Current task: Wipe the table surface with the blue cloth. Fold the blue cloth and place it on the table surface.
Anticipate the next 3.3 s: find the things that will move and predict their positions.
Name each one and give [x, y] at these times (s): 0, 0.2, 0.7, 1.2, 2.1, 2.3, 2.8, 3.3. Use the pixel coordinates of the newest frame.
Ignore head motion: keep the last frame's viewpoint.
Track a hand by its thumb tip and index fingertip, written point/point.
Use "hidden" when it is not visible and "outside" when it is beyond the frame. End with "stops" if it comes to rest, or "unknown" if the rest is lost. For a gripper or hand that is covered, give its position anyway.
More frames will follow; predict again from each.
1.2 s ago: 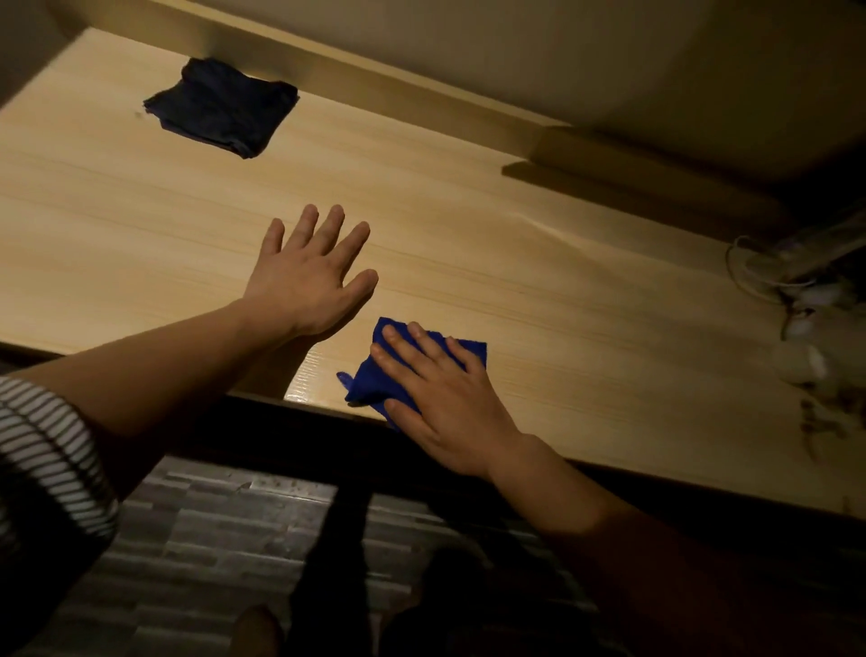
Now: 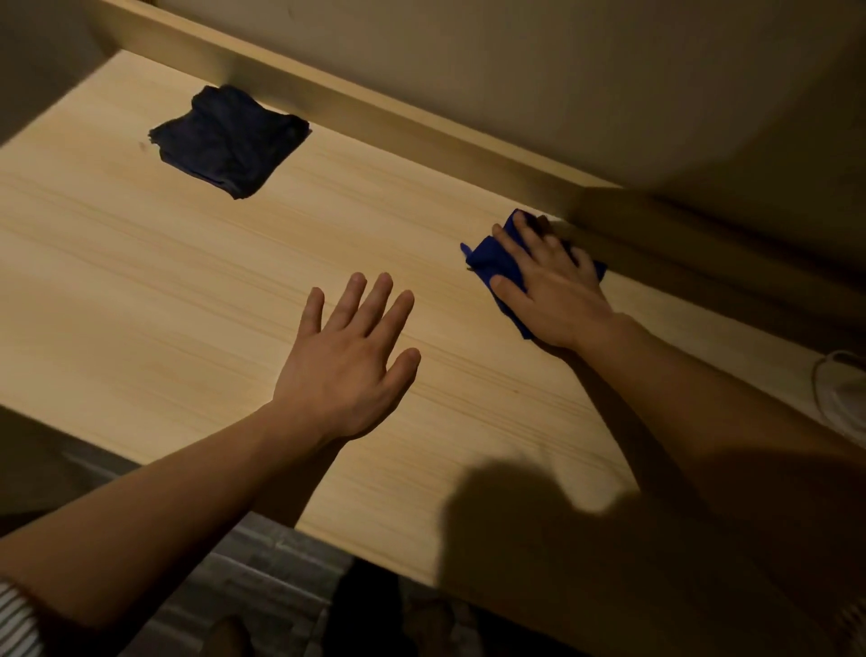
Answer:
bright blue cloth: [533, 271] [523, 314] [474, 446] [225, 557] outside outside [16, 50] [122, 94]
left hand: [413, 343]/[405, 286] [415, 345]/[406, 286] [405, 347]/[405, 292] [159, 479]/[204, 533] outside outside outside [111, 98]/[140, 64]
right hand: [493, 275]/[499, 226] [482, 323]/[485, 269] [436, 452]/[444, 386] [195, 572]/[223, 474] outside outside [67, 22]/[67, 37] [95, 100]/[168, 84]

